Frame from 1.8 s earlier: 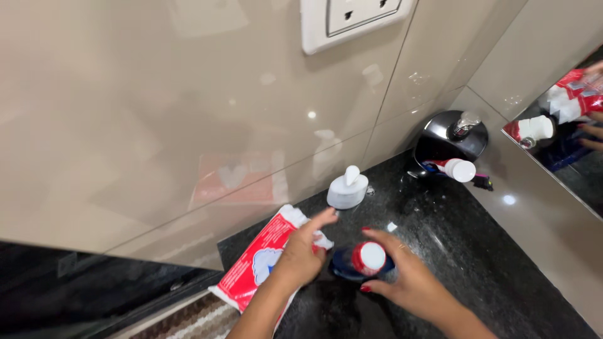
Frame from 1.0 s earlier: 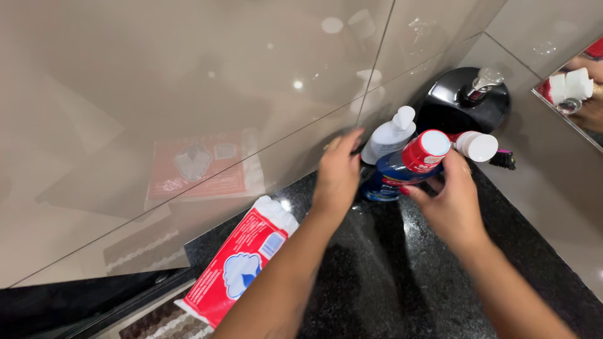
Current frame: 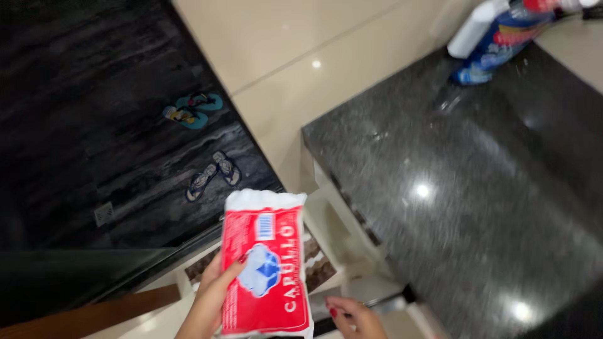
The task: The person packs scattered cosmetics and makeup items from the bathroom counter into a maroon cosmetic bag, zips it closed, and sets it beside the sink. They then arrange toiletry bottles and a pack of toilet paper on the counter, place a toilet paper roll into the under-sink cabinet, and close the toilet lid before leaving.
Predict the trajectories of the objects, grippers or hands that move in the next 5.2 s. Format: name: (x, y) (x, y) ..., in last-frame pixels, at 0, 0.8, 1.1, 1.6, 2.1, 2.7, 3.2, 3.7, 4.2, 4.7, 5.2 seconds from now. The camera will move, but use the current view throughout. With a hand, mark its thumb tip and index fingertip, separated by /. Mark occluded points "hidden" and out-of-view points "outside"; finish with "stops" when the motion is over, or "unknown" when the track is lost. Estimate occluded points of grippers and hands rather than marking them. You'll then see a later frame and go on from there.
red and white Capullo cotton pack: (266, 266) outside outside outside outside outside (357, 336) (348, 254) (361, 190) (347, 184) (347, 184)
white cabinet door with metal top edge: (363, 303) outside outside outside outside stops
white cabinet door with metal top edge: (334, 207) (334, 207) (334, 207) (334, 207) (334, 207) (346, 206) (320, 216) (286, 230) (290, 226) (290, 226) (294, 219)
left hand: (242, 263)/(244, 247) outside outside outside (319, 299)/(322, 284) (408, 275)/(415, 248) (335, 291)/(321, 295) (318, 248)/(321, 222) (345, 264)/(345, 243) (339, 240)/(340, 217) (289, 264)/(277, 239)
right hand: (329, 313)/(322, 294) outside outside outside outside outside outside/(370, 335) (350, 260)/(351, 253) (362, 196)/(369, 201) (350, 211)/(346, 202) (280, 231)/(278, 214)

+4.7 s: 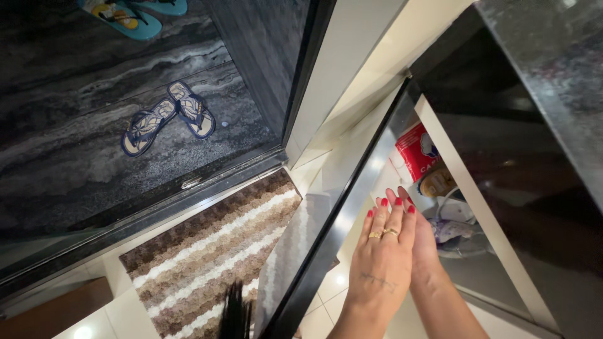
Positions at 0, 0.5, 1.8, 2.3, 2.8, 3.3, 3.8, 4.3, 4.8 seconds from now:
white cabinet door with metal top edge: (325, 217) (341, 206) (445, 212) (445, 230) hidden hidden hidden hidden hidden
left hand: (404, 241)/(409, 206) (327, 278)/(311, 237) (512, 284)/(515, 288) outside outside outside outside unknown
right hand: (410, 196)/(398, 181) (324, 227)/(319, 197) (459, 331)/(454, 283) outside outside outside unknown

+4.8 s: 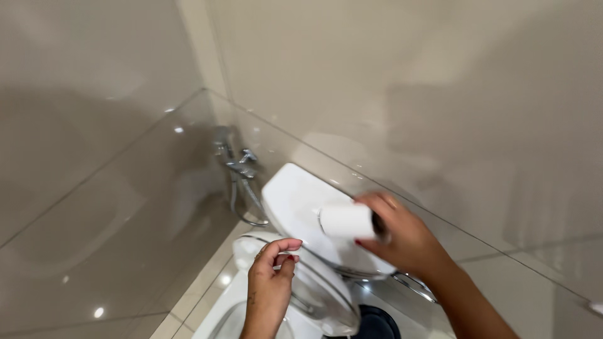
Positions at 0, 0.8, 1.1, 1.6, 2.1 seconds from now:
white toilet paper roll: (351, 222) (422, 311) (407, 299) stops
white toilet lid and seat: (306, 285) (306, 285) (294, 286) (280, 304) outside
left hand: (290, 261)/(297, 244) (282, 262)/(287, 248) (278, 254)/(264, 230) (272, 310)/(266, 288) outside
right hand: (362, 243)/(359, 201) (426, 318)/(441, 290) (368, 337)/(369, 315) outside/(307, 338) outside

